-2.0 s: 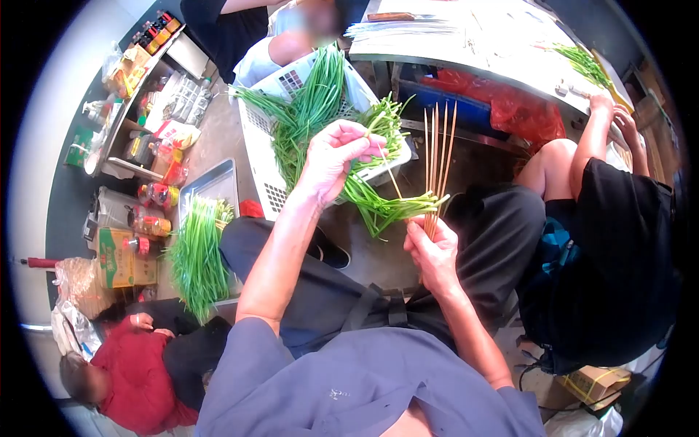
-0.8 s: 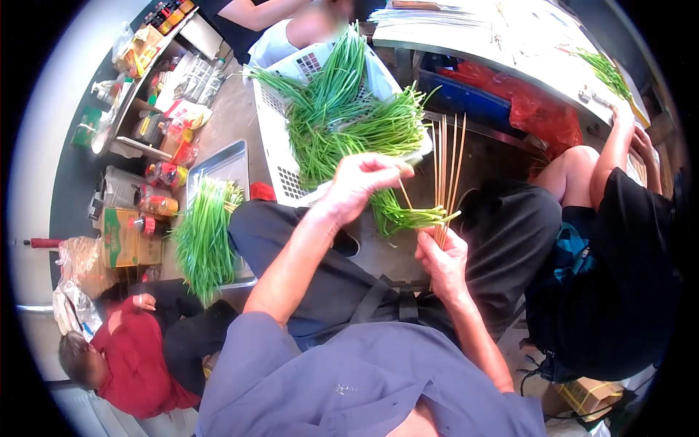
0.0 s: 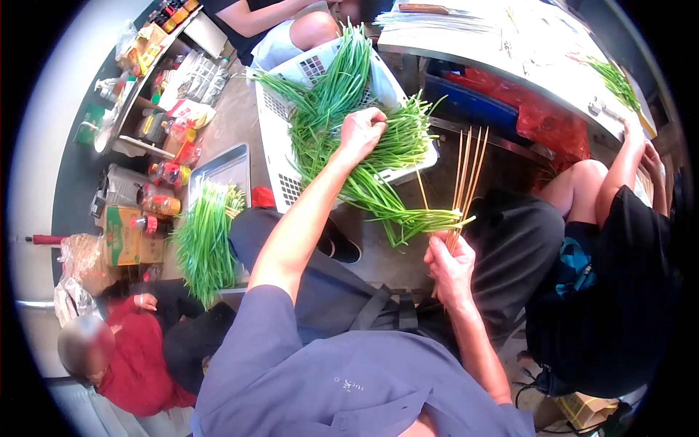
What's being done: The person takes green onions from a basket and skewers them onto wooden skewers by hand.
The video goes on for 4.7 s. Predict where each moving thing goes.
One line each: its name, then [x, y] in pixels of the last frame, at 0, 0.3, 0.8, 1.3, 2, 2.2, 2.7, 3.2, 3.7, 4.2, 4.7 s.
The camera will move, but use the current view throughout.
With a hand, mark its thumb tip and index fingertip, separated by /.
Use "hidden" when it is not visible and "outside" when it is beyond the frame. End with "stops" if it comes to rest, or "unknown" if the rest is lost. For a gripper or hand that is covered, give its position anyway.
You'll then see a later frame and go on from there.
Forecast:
green onion stalk: hidden [367, 104] [397, 153] [403, 158] [422, 210] hidden hidden hidden hidden hidden hidden
green onion stalk: hidden hidden hidden hidden hidden hidden [380, 118] [402, 147] [403, 154] [401, 159] hidden
left hand: [384, 125]/[382, 121] [367, 115]/[368, 107] [396, 158]/[398, 150] [401, 163]/[403, 157] [415, 203]/[417, 203] [385, 133]/[385, 130] [380, 127]/[377, 125] [400, 153]/[401, 147] [400, 159]/[401, 153] [398, 165]/[402, 168] [390, 152]/[391, 148]

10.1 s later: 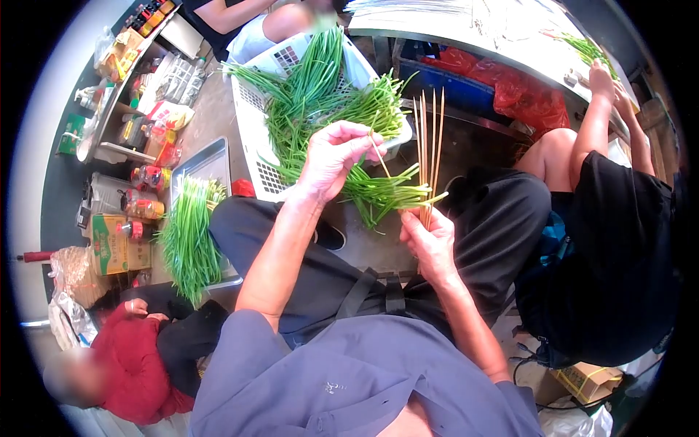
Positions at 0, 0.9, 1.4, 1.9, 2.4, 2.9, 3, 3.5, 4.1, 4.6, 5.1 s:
green onion stalk: [369, 133] [375, 159] hidden hidden hidden hidden hidden hidden hidden hidden hidden
green onion stalk: hidden hidden hidden [362, 94] [365, 106] [374, 127] [374, 128] [364, 133] [372, 131] [371, 134] [389, 180]
left hand: [366, 140]/[368, 133] [374, 167]/[376, 167] [369, 118]/[368, 113] [365, 103]/[365, 100] [359, 115]/[363, 107] [371, 132]/[375, 123] [371, 133]/[376, 124] [359, 131]/[368, 120] [367, 135]/[374, 126] [367, 137]/[374, 133] [383, 180]/[387, 177]

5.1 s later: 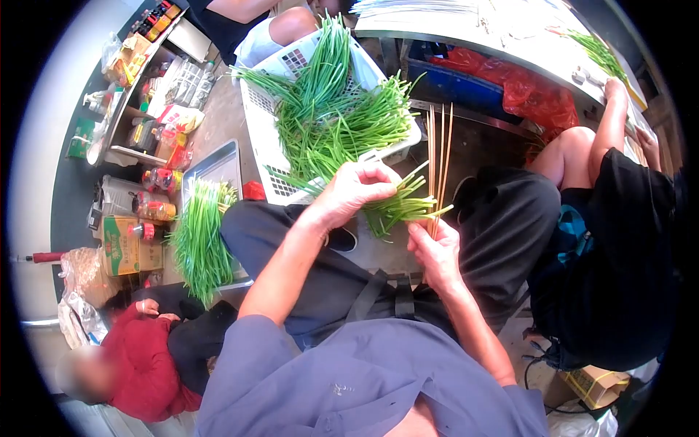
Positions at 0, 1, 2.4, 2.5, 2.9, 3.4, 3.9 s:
green onion stalk: hidden [359, 104] [384, 137] [386, 142] hidden hidden hidden
left hand: [391, 185]/[395, 181] [359, 112]/[361, 108] [379, 139]/[385, 142] [385, 147]/[390, 150] [374, 150]/[375, 152] [378, 144]/[379, 137] [373, 140]/[374, 135]

